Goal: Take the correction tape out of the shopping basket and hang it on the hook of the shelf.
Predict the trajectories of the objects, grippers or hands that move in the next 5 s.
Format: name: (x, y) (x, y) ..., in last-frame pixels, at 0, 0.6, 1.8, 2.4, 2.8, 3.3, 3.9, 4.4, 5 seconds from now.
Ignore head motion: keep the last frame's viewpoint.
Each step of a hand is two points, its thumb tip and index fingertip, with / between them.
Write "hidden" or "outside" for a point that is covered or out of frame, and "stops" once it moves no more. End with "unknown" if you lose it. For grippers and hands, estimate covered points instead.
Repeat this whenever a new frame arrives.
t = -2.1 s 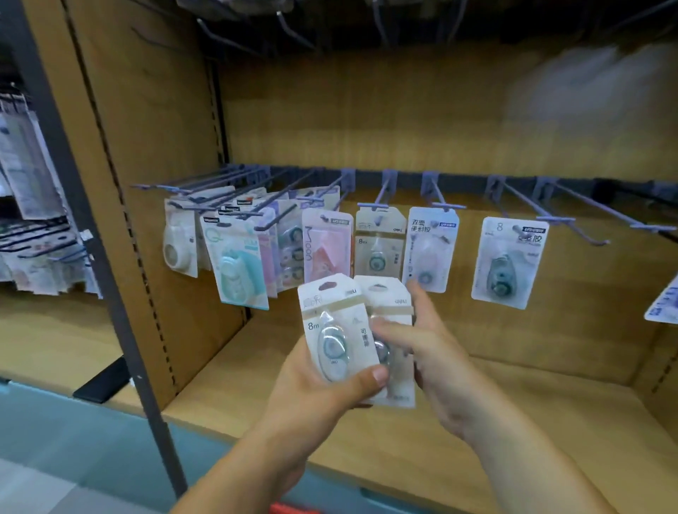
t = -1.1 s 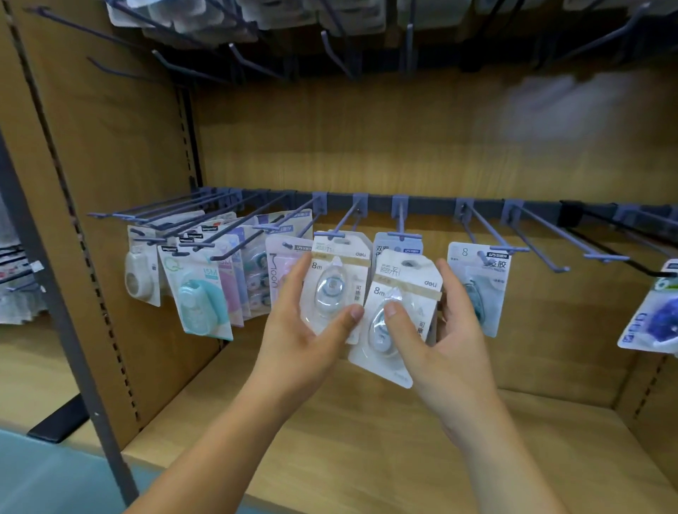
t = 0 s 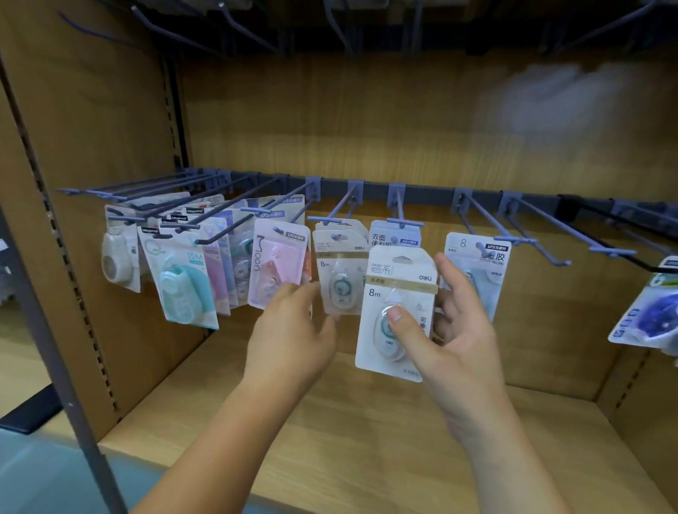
white and gold Deli correction tape packs: (395, 314) (382, 309) (340, 281) (342, 271) stops
left hand: (341, 313)/(336, 286) (307, 296)/(325, 290) (344, 315)/(322, 260) (335, 323)/(317, 273) outside outside outside outside outside
right hand: (393, 315)/(435, 255) (385, 305)/(419, 261) (338, 280)/(365, 241) (342, 327)/(349, 309) outside outside outside outside outside

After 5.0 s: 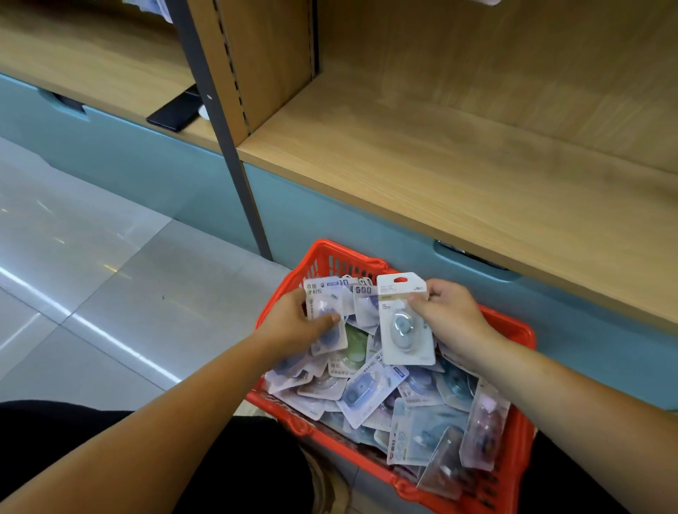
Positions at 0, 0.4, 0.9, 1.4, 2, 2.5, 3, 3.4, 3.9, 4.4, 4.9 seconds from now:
white and gold Deli correction tape pack: (405, 320) (444, 304) (486, 309) (457, 285) (501, 230) outside outside outside outside stops
small lavender-blue tape pack: (326, 314) (404, 288) (421, 305) (412, 279) (478, 212) hidden outside outside outside outside outside
dark blue tape pack with green label: hidden hidden (423, 329) (415, 231) (466, 155) outside outside outside outside outside outside
left hand: (335, 314)/(327, 304) (392, 298)/(386, 287) (395, 311)/(394, 296) (380, 280)/(383, 256) (437, 222)/(437, 192) outside outside outside outside outside outside
right hand: (411, 299)/(407, 301) (448, 286)/(446, 288) (486, 287)/(483, 295) (462, 259)/(454, 261) (515, 182)/(522, 178) outside outside outside outside outside outside

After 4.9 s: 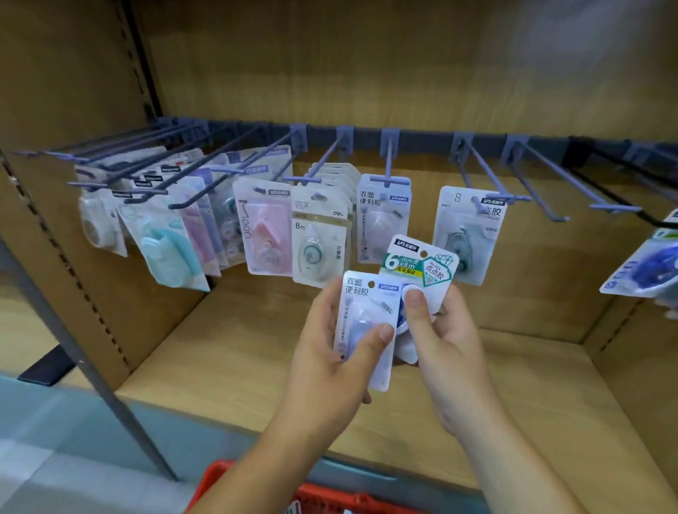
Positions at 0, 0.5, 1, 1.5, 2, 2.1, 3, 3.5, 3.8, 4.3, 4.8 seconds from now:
small lavender-blue tape pack: (367, 329) (383, 305) (389, 249) (379, 243) (383, 229) stops
dark blue tape pack with green label: (415, 291) (439, 290) (456, 264) (449, 265) (471, 261) (510, 266) outside (646, 259) stops
left hand: (389, 326)/(359, 275) (391, 349)/(363, 278) (394, 291)/(383, 236) (384, 284)/(366, 230) (386, 287)/(384, 239) (412, 296)/(406, 249) outside (659, 279)/outside (600, 343)/(619, 293) outside outside
right hand: (411, 293)/(404, 279) (413, 303)/(426, 277) (440, 272)/(463, 242) (435, 272)/(457, 242) (466, 269)/(537, 223) (507, 272)/(591, 226) outside outside (657, 333)/(663, 320) outside outside

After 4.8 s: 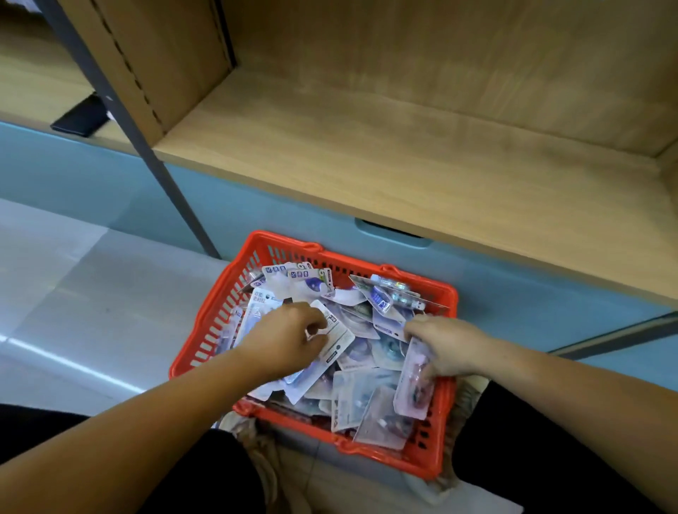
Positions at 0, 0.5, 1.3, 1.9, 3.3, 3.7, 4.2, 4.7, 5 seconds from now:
pink correction tape pack: (416, 379) (421, 337) (479, 117) (492, 53) outside outside outside outside outside
large light blue correction tape pack: (360, 397) (393, 402) (402, 175) (421, 107) outside outside outside outside outside
left hand: (323, 339)/(320, 335) (392, 397)/(379, 395) (371, 142)/(378, 131) (394, 58)/(375, 55) (449, 27)/outside outside outside (499, 24)/outside (542, 28)/outside
right hand: (420, 383)/(409, 341) (417, 344)/(424, 319) (460, 84)/(448, 92) (452, 82)/(446, 38) outside outside outside outside outside

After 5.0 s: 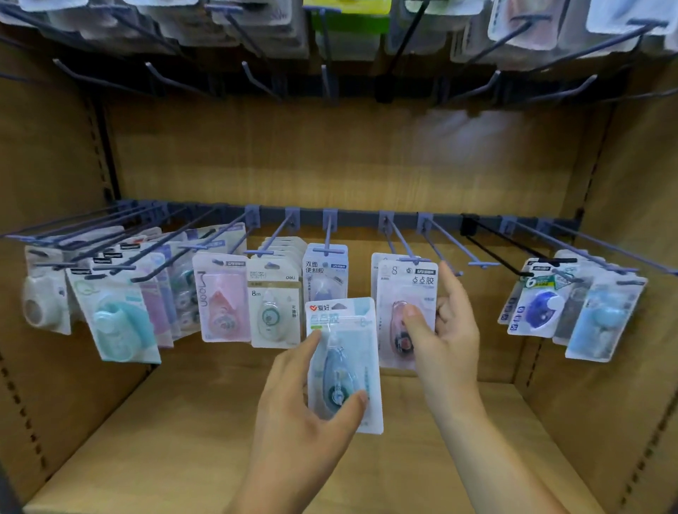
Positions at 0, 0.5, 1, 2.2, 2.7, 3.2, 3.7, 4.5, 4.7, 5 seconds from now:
pink correction tape pack: (407, 315) (398, 301) (404, 293) stops
large light blue correction tape pack: (344, 365) (348, 359) (333, 362) (296, 360) (290, 336) (342, 354) (386, 351) (583, 134) (575, 138) (588, 150)
left hand: (368, 403)/(326, 332) (370, 399)/(330, 328) (357, 399)/(317, 327) (280, 383)/(283, 368) (268, 378)/(273, 351) (317, 397)/(326, 362) (351, 379)/(356, 357) (567, 170)/(555, 102) (562, 167)/(557, 103) (570, 161)/(556, 107)
right hand: (406, 310)/(438, 264) (398, 301)/(427, 259) (394, 296)/(420, 275) (328, 311)/(330, 301) (322, 308)/(318, 312) (374, 313)/(362, 319) (425, 302)/(425, 300) (633, 85)/(632, 85) (620, 95)/(622, 83) (610, 96)/(597, 61)

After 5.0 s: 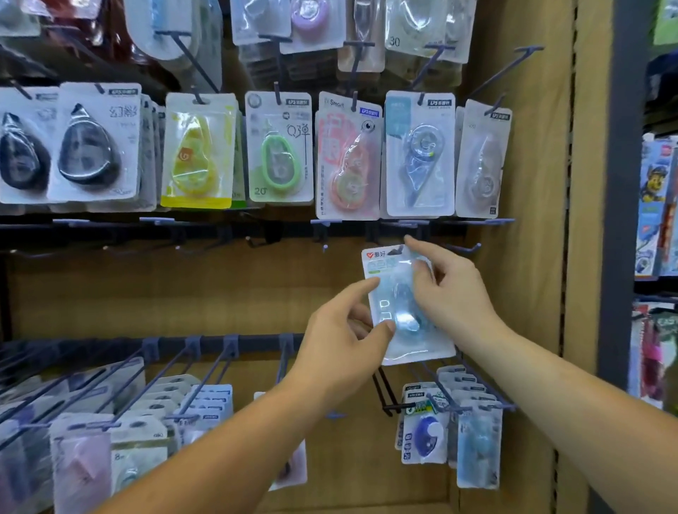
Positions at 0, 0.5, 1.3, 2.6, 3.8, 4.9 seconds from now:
large light blue correction tape pack: (407, 304) (385, 294) hidden hidden hidden hidden
left hand: (389, 319)/(375, 272) (371, 328)/(361, 273) outside outside outside outside
right hand: (418, 260)/(406, 233) (397, 295)/(416, 251) outside outside outside outside

